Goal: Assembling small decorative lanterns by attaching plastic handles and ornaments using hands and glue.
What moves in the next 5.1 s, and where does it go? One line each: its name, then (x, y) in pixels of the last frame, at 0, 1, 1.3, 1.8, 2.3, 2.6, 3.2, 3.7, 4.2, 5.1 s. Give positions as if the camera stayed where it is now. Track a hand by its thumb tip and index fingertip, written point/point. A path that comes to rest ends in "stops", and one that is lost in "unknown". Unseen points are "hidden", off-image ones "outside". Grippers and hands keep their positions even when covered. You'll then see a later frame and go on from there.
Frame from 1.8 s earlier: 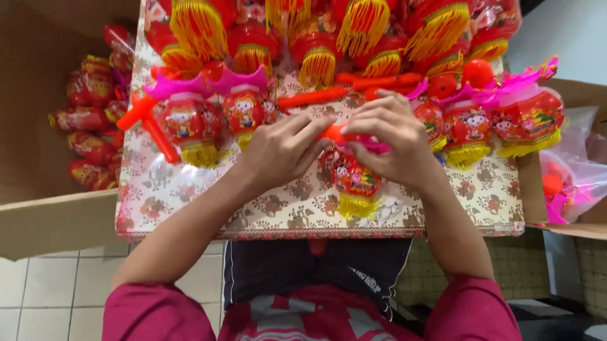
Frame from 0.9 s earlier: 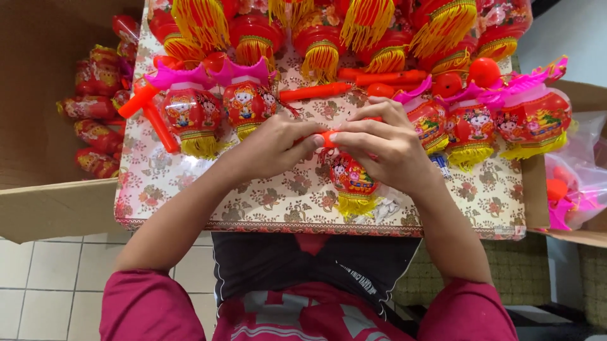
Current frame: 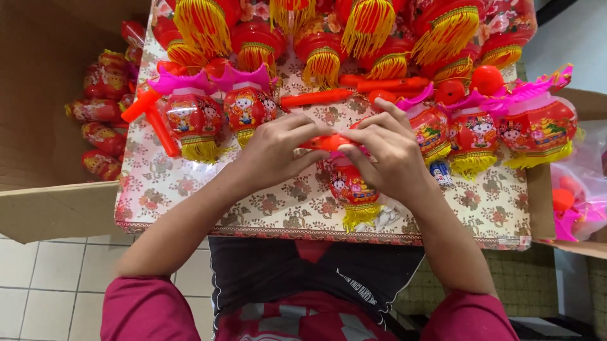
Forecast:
red lantern with pink roof: (353, 185) (353, 185) (353, 185) (353, 185) (353, 185) (353, 185) (355, 177) (352, 129) (324, 112) (337, 137)
orange-red plastic handle: (324, 143) (322, 134) (326, 129) (329, 131) (330, 135) (330, 141) (331, 132) (294, 117) (265, 89) (289, 109)
crumpled white cloth: (387, 218) (387, 218) (387, 218) (387, 218) (387, 218) (387, 218) (387, 218) (387, 218) (400, 212) (417, 205)
left hand: (327, 154)/(334, 132) (329, 151)/(315, 125) (321, 135)/(325, 119) (322, 138)/(326, 122) (329, 145)/(334, 123) (331, 153)/(330, 132) (332, 148)/(320, 141) (326, 161)/(313, 100) (286, 125)/(288, 92) (311, 145)/(308, 116)
right hand: (338, 146)/(341, 134) (345, 141)/(347, 126) (345, 136)/(350, 120) (342, 138)/(347, 123) (337, 142)/(342, 134) (342, 145)/(348, 130) (340, 199)/(360, 163) (319, 164)/(384, 113) (328, 215)/(324, 190) (407, 181)/(403, 205)

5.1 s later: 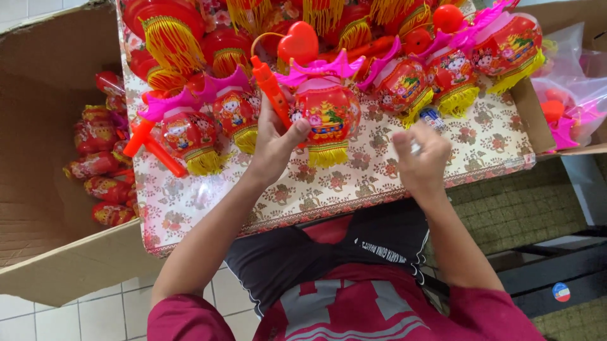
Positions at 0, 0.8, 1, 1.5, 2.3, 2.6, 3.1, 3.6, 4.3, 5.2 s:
red lantern with pink roof: (324, 107) (325, 104) (319, 102) (319, 102) (319, 105) (329, 118) (330, 109) (326, 118) (306, 105) (290, 94)
orange-red plastic handle: (273, 95) (274, 112) (272, 119) (284, 129) (272, 106) (283, 107) (277, 107) (280, 109) (253, 94) (228, 89)
crumpled white cloth: (415, 148) (369, 108) (359, 103) (351, 114) (339, 140) (358, 109) (368, 106) (364, 134) (352, 119) (340, 125)
left hand: (302, 121)/(292, 97) (332, 145)/(293, 97) (330, 144)/(286, 108) (344, 139)/(289, 95) (290, 128)/(294, 112) (308, 139)/(308, 107) (319, 137)/(298, 111) (314, 141)/(301, 123) (291, 125)/(282, 97) (288, 122)/(272, 85)
right hand: (400, 130)/(404, 156) (358, 130)/(372, 76) (344, 149)/(378, 82) (338, 176)/(376, 77) (327, 184)/(356, 102) (343, 167)/(380, 73) (359, 114)/(376, 106) (348, 120)/(355, 110) (345, 120)/(351, 109) (331, 126)/(339, 120)

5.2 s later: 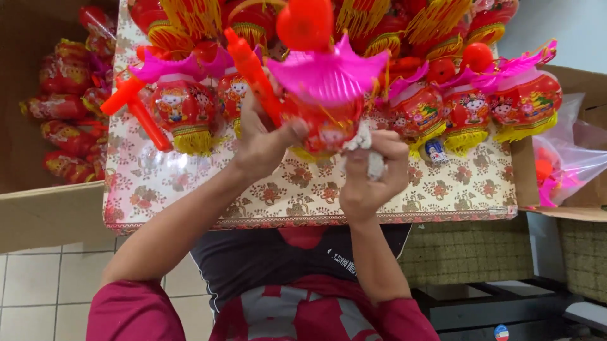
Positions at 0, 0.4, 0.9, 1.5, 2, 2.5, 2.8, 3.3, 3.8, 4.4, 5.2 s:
red lantern with pink roof: (324, 102) (316, 102) (331, 95) (340, 106) (348, 120) (335, 106) (343, 114) (330, 113) (346, 115) (347, 133) (328, 122)
orange-red plastic handle: (254, 78) (250, 71) (275, 77) (285, 73) (289, 90) (284, 71) (279, 71) (260, 78) (272, 77) (264, 82) (236, 58)
crumpled white cloth: (365, 147) (349, 148) (373, 135) (365, 138) (409, 132) (358, 127) (386, 116) (366, 138) (408, 142) (394, 124) (397, 148)
left hand: (313, 131)/(303, 85) (274, 102)/(288, 81) (295, 119)/(304, 76) (324, 137)/(315, 83) (322, 159)/(312, 99) (325, 141)/(316, 76) (317, 140)/(310, 84) (308, 144)/(290, 80) (318, 136)/(307, 86) (324, 156)/(318, 113) (309, 144)/(304, 118)
right hand: (356, 146)/(363, 140) (340, 146)/(350, 146) (365, 135)/(374, 121) (372, 133)/(374, 128) (391, 110)/(385, 110) (374, 126)/(368, 127) (392, 115)/(385, 110) (382, 124)/(380, 133) (394, 125)/(405, 123) (413, 141)/(386, 90) (409, 157)/(421, 96)

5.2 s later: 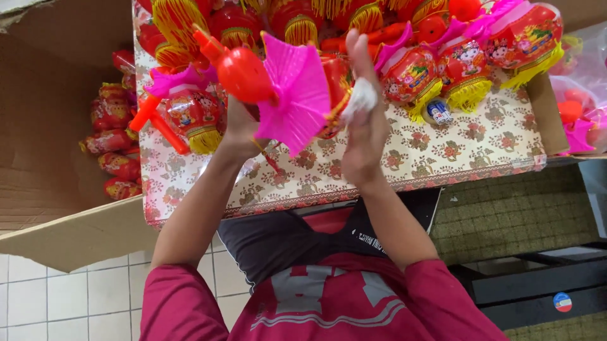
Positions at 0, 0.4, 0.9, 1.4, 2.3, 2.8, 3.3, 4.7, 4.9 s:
red lantern with pink roof: (305, 95) (315, 99) (270, 67) (257, 65) (429, 89) (537, 113) outside (605, 115) (605, 115)
orange-red plastic handle: (212, 52) (243, 71) (226, 95) (233, 72) (370, 60) hidden hidden hidden hidden
crumpled white cloth: (360, 100) (361, 92) (345, 98) (329, 119) (345, 123) (354, 125) stops
red lantern with pink roof: (410, 73) (410, 73) (410, 73) (410, 73) (410, 73) (410, 73) (410, 73) (471, 53) (497, 46)
orange-red plastic handle: hidden hidden hidden hidden hidden (332, 73) (332, 73) (327, 76) (354, 78)
left hand: (293, 118)/(283, 94) (306, 111)/(284, 88) (223, 65)/(231, 47) (215, 47)/(213, 34) (388, 93)/(379, 60) unknown
right hand: (364, 102)/(364, 44) (362, 89)/(350, 38) (360, 78)/(359, 51) (326, 129)/(325, 113) (475, 139)/(505, 110) unknown

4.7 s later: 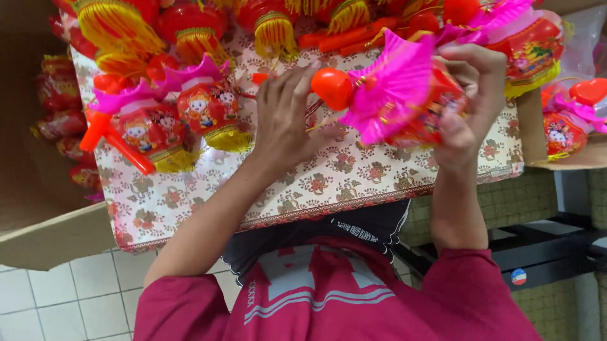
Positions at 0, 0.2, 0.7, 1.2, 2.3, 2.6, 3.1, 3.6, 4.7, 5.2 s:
red lantern with pink roof: (417, 99) (448, 93) (371, 106) stops
orange-red plastic handle: (280, 81) (307, 88) (321, 102) (300, 108) (305, 123) (302, 119) (307, 126) (303, 131) (277, 106) (273, 120)
small orange-red handle cap: hidden hidden hidden hidden (327, 119) (342, 115) (338, 121) (329, 122) hidden (289, 106)
left hand: (330, 123)/(311, 68) (314, 95)/(308, 71) (316, 111)/(312, 84) (302, 114)/(298, 103) (303, 132)/(302, 114) (310, 134)/(293, 115) (317, 136)/(304, 117) (315, 146)/(312, 114) (269, 128)/(281, 96) (280, 135)/(287, 109)
right hand: (450, 114)/(454, 61) (476, 118)/(489, 68) (354, 136)/(372, 87) (299, 118)/(301, 101) (306, 135)/(308, 111) (322, 136)/(328, 113) (321, 140)/(326, 120) (307, 145)/(310, 121) (317, 91)/(322, 91) (299, 120)/(293, 104)

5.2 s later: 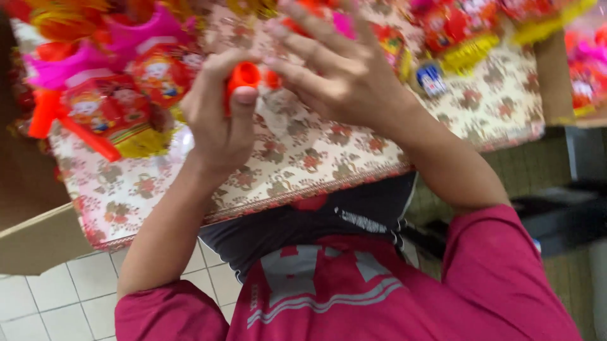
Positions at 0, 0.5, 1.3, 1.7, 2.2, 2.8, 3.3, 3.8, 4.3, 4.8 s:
orange-red plastic handle: (243, 81) (300, 111) (314, 124) (302, 117) (282, 116) (312, 122) (287, 110) (192, 85) (223, 75) (249, 68)
small orange-red handle cap: (272, 78) (272, 78) (272, 78) (272, 78) (272, 78) (272, 78) (272, 78) (272, 78) (274, 70) (277, 59)
blue and white battery: (428, 81) (428, 81) (359, 124) (314, 122) hidden hidden hidden hidden hidden hidden
blue and white battery: (435, 79) (435, 79) (435, 79) (435, 79) (430, 69) (405, 107) (312, 116) hidden hidden hidden
left hand: (245, 89)/(254, 58) (321, 120)/(313, 92) (316, 127)/(333, 100) (305, 115)/(314, 88) (288, 113)/(291, 111) (317, 113)/(331, 94) (303, 113)/(309, 78) (204, 84)/(212, 95) (260, 68)/(259, 49) (273, 76)/(264, 50)
right hand: (276, 78)/(266, 58) (415, 98)/(438, 63) (361, 134)/(393, 133) (318, 124)/(322, 122) (415, 81)/(426, 71) (422, 119)/(439, 121) (309, 129)/(320, 121) unknown

